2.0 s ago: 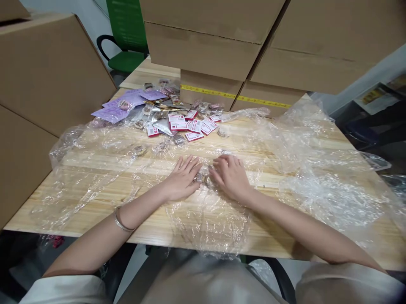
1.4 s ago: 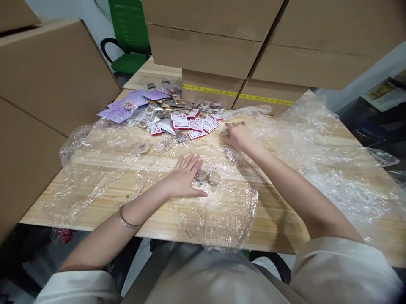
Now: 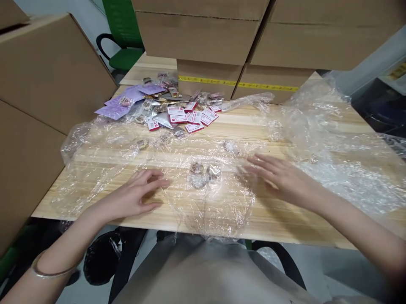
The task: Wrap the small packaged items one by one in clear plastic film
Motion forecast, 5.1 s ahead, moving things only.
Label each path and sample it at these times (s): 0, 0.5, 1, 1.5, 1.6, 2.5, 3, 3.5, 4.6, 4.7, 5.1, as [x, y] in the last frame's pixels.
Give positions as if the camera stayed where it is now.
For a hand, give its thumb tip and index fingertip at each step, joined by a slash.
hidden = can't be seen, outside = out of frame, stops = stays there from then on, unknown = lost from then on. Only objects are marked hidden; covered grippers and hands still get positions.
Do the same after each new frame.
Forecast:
clear plastic film sheet: [208, 190] [211, 188] [212, 178] [212, 176] [212, 174] [211, 166] [208, 162] [209, 163] [211, 164] [208, 164] [205, 164]
left hand: [159, 200]/[172, 184] [170, 203]/[191, 205] [175, 208]/[187, 193] [174, 201]/[185, 200] [172, 195]/[180, 196] [195, 157]/[190, 162] [187, 151]/[185, 155] [183, 156]/[182, 157] [193, 189]/[200, 160] [183, 190]/[196, 161] [172, 174]/[184, 166]
right hand: [263, 176]/[245, 166] [256, 224]/[239, 222] [246, 208]/[246, 196] [247, 197]/[247, 202] [252, 191]/[251, 196] [230, 157]/[236, 163] [233, 156]/[238, 165] [237, 159]/[249, 167] [230, 189]/[223, 161] [232, 187]/[220, 163] [239, 176]/[224, 165]

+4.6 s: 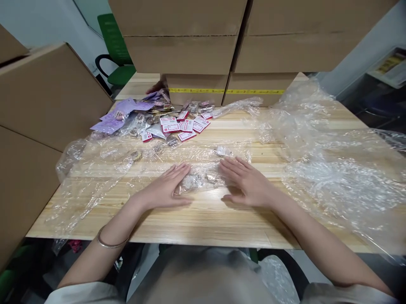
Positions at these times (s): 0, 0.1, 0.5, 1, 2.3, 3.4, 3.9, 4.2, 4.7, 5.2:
clear plastic film sheet: [204, 171] [202, 171] [199, 171] [208, 172] [209, 170] [210, 185] [209, 183] [201, 184] [202, 180] [220, 179]
cluster of small clear-bagged items: [202, 179] [202, 179] [202, 179] [207, 171] [210, 170] [210, 185] [208, 183] [201, 184] [202, 181] [209, 183]
left hand: [187, 198]/[193, 168] [178, 199]/[189, 169] [166, 183]/[177, 175] [172, 172]/[177, 179] [177, 170]/[183, 173] [188, 179]/[189, 179] [184, 174]/[185, 167] [188, 189]/[195, 176] [180, 173]/[183, 170] [210, 188]/[222, 182]
right hand: [224, 195]/[216, 168] [227, 193]/[212, 170] [233, 181]/[217, 171] [250, 171]/[241, 177] [243, 172]/[234, 172] [230, 205]/[210, 184] [232, 173]/[234, 169] [215, 194]/[206, 178] [212, 193]/[202, 181] [210, 194]/[205, 185]

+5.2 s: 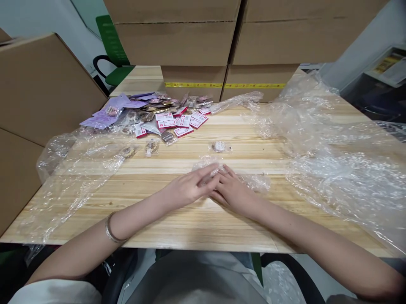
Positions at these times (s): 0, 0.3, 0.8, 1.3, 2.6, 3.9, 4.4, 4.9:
clear plastic film sheet: [219, 176] [219, 175] [227, 181] [228, 186] [210, 181] [295, 89] [296, 87] hidden
cluster of small clear-bagged items: [206, 181] [212, 183] [223, 183] [226, 187] [211, 181] [295, 91] [296, 88] hidden
clear plastic film sheet: hidden hidden [304, 124] [304, 124] [304, 124] [304, 124] [304, 124] [234, 135]
left hand: [207, 185]/[220, 178] [205, 180]/[218, 168] [211, 192]/[217, 178] [212, 191]/[220, 190] [211, 186]/[213, 164] [207, 170]/[212, 173] [209, 174]/[213, 180] [190, 155]/[200, 150]
right hand: [207, 192]/[202, 183] [207, 192]/[206, 183] [247, 189]/[244, 172] [238, 183]/[233, 176] [211, 200]/[209, 173] [287, 95]/[302, 85] [298, 81]/[299, 85] [224, 183]/[214, 186]

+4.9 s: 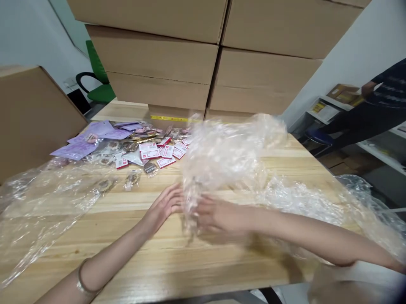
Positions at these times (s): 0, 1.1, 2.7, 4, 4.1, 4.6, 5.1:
clear plastic film sheet: [213, 169] [189, 183] [180, 227] [178, 230] stops
stack of purple packets: hidden hidden [117, 134] [138, 126] [138, 123] [144, 131] [193, 220]
left hand: [172, 195]/[182, 186] [184, 213]/[181, 200] [148, 180]/[148, 181] [144, 130]/[136, 119] [145, 131]/[138, 123] [136, 135]/[141, 133] [183, 211]/[185, 211]
right hand: [201, 224]/[193, 227] [213, 165]/[206, 174] unknown

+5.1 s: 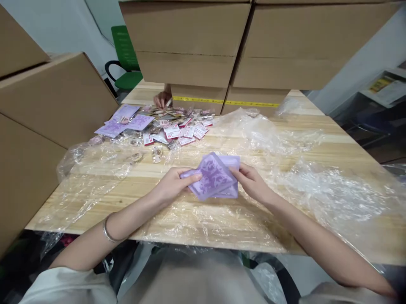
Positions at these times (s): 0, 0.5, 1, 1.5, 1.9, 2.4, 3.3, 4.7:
clear plastic film sheet: [209, 211] [209, 211] [216, 205] [219, 200] [219, 197] [214, 205] [214, 204] [213, 189]
stack of purple packets: [213, 177] [221, 202] [215, 190] stops
left hand: [203, 175]/[204, 177] [216, 197]/[217, 183] [204, 162]/[210, 154] [202, 150]/[205, 148] [173, 147]/[165, 148] [169, 192]/[170, 185] [176, 203]/[168, 197] [165, 193]/[174, 186]
right hand: [229, 167]/[219, 161] [225, 177]/[218, 176] [248, 169]/[251, 161] [258, 150]/[257, 151] [276, 157]/[276, 167] [262, 202]/[259, 195] [265, 212]/[259, 208] [262, 208]/[247, 191]

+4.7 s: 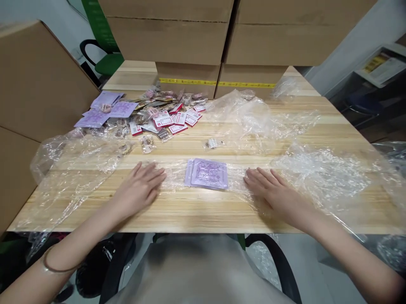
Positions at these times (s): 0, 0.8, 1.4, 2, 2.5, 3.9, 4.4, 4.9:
clear plastic film sheet: [206, 177] [195, 175] [219, 175] [219, 171] [196, 176] [252, 160] [296, 78] [281, 85]
stack of purple packets: [207, 174] [199, 174] [203, 173] [202, 171] [191, 173] [256, 156] [297, 75] [279, 84]
left hand: [157, 184]/[167, 177] [175, 167]/[169, 169] [209, 175]/[214, 172] [211, 187]/[216, 170] [191, 183]/[199, 169] [195, 175]/[199, 167] [194, 171]/[200, 169] [196, 171]/[201, 170]
right hand: [256, 192]/[242, 177] [210, 186]/[197, 181] [224, 197]/[219, 197] [220, 188]/[226, 164] [194, 197]/[196, 169] [271, 151]/[268, 148] [298, 73]/[303, 74] [284, 88]/[293, 83]

